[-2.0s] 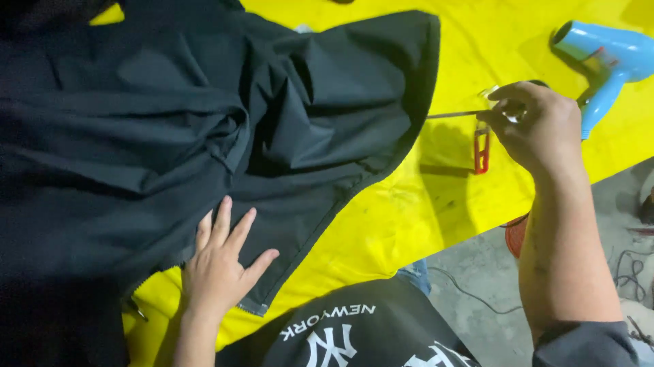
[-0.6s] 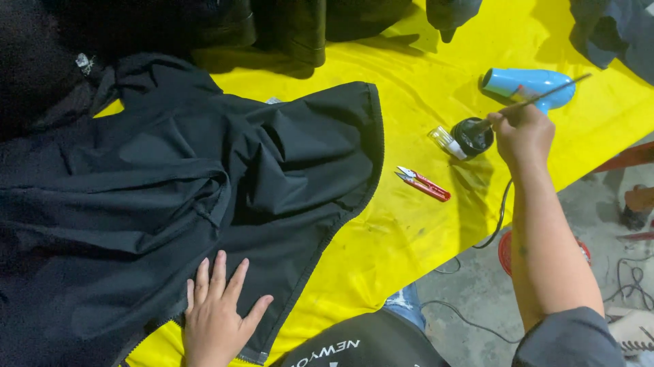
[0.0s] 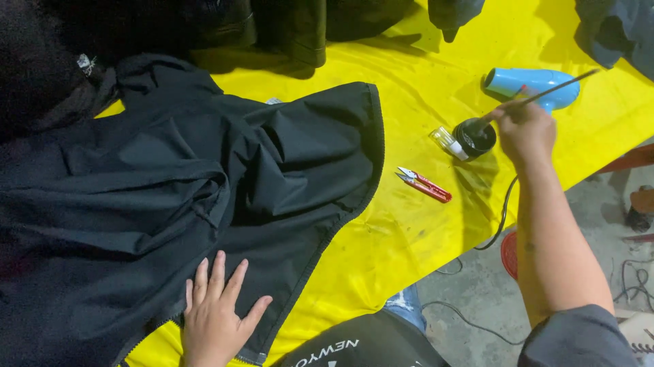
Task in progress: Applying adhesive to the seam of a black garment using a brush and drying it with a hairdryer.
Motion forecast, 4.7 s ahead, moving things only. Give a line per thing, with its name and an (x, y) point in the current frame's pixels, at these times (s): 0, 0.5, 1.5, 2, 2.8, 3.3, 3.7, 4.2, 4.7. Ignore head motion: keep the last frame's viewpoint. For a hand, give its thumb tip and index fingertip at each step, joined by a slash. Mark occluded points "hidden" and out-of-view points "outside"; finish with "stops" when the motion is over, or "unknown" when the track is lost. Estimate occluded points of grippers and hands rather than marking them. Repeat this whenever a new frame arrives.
long thin brush with gray tip: (533, 98) (534, 110) (541, 118) (528, 110) (530, 113) (537, 105) (538, 99) (554, 99) (537, 118)
right hand: (498, 108)/(495, 110) (499, 118)/(500, 120) (502, 119)/(500, 123) (494, 119)/(493, 120) (501, 125)/(496, 127) (504, 114)/(505, 119) (499, 113)/(507, 124) (508, 112)/(506, 116) (510, 120)/(501, 125)

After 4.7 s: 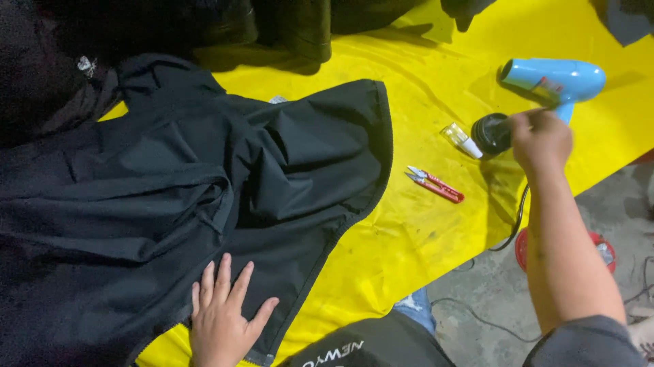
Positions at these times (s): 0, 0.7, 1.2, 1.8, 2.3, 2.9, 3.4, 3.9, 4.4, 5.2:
long thin brush with gray tip: (557, 110) (576, 105) (565, 102) (565, 130) (375, 195) (389, 238) (388, 222) (377, 218) (392, 207) (363, 229)
black zippered jacket: (190, 206) (190, 206) (190, 206) (190, 206) (182, 217) (196, 241) stops
left hand: (277, 304)/(251, 263) (278, 303)/(251, 265) (278, 303)/(252, 263) (279, 299)/(254, 261) (335, 286)/(322, 244) (313, 314)/(295, 269) (313, 327)/(285, 276) (309, 324)/(287, 277) (294, 312)/(286, 279) (308, 313)/(282, 272)
right hand: (527, 112)/(517, 117) (527, 119)/(528, 123) (519, 123)/(523, 131) (529, 129)/(523, 135) (337, 216)/(342, 207) (336, 245)/(343, 239) (336, 241)/(341, 234) (332, 242)/(334, 236) (342, 232)/(344, 227) (314, 257)/(321, 248)

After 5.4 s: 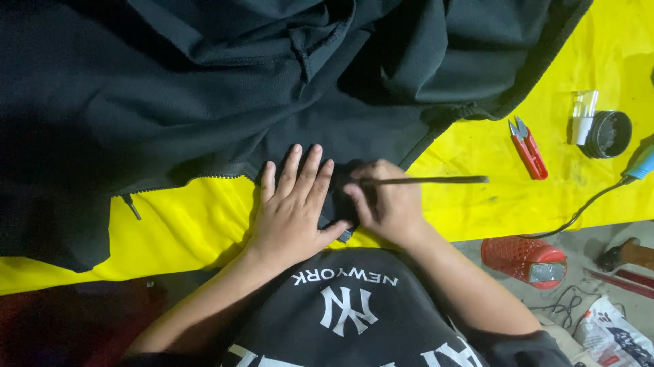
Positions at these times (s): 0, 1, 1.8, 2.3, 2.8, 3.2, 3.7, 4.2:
long thin brush with gray tip: (414, 180) (441, 202) (509, 135) (526, 128) (502, 133) (439, 158) (454, 189) (452, 200)
left hand: (344, 223)/(335, 165) (352, 227)/(346, 172) stops
right hand: (345, 188)/(353, 178) (373, 201)/(380, 196) (438, 141)/(443, 135) (445, 139)/(454, 131) (423, 146)/(433, 137) (373, 159)/(382, 155) (391, 185)/(398, 180) (382, 193)/(392, 185)

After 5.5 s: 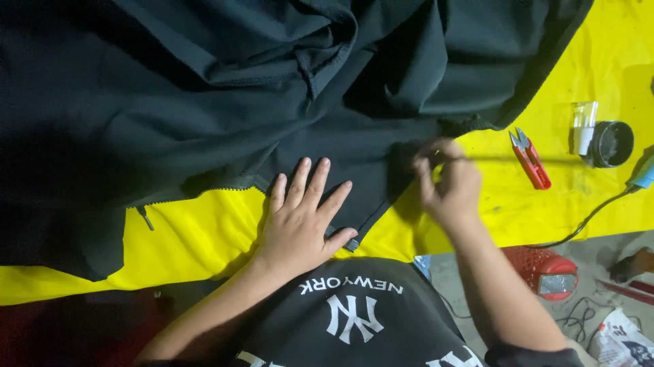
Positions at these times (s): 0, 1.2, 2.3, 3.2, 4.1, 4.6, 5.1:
long thin brush with gray tip: (496, 159) (559, 208) (463, 193) (447, 184) (513, 163) (518, 164) (532, 167)
left hand: (356, 232)/(352, 184) (274, 229)/(282, 172) (369, 197)/(376, 159) stops
right hand: (413, 163)/(420, 156) (505, 166)/(514, 147) (393, 190)/(399, 183) (392, 182)/(397, 179) (440, 165)/(443, 162) (452, 161)/(455, 160) (462, 155)/(465, 154)

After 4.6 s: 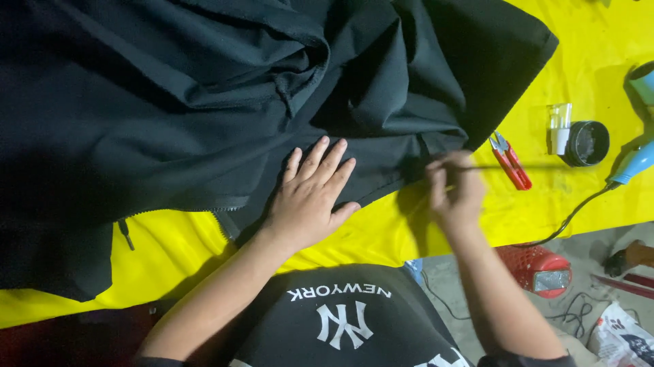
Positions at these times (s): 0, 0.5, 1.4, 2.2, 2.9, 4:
long thin brush with gray tip: (496, 167) (509, 169) outside (548, 135) (427, 204) (436, 203)
left hand: (358, 205)/(355, 163) (358, 205)/(357, 163) (359, 207)/(358, 163) (359, 204)/(363, 170) (357, 206)/(361, 173) (351, 215)/(360, 187)
right hand: (434, 166)/(436, 165) (443, 161)/(445, 159) (607, 137)/(615, 133) (481, 145)/(486, 136) (387, 200)/(390, 194) (378, 199)/(382, 190)

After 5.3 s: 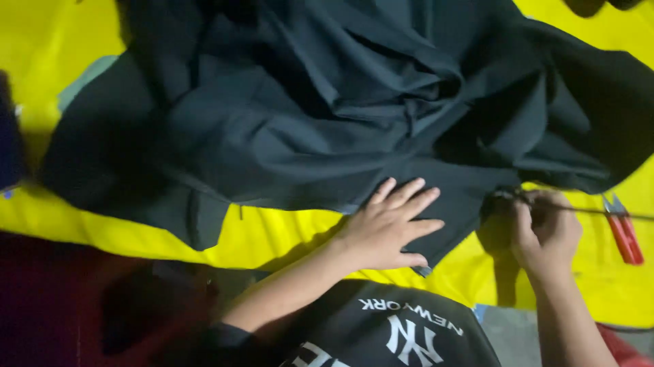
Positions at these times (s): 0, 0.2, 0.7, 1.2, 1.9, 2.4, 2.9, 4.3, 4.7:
long thin brush with gray tip: (577, 209) (489, 267) (512, 274) outside outside stops
small clear spray bottle: outside outside outside outside outside outside (615, 186) (608, 225) (610, 232)
right hand: (516, 207)/(522, 204) (452, 257)/(453, 252) (455, 255)/(451, 250) (632, 217)/(643, 223) outside outside (639, 200)/(614, 177) (627, 247)/(601, 188) (633, 240)/(609, 182)

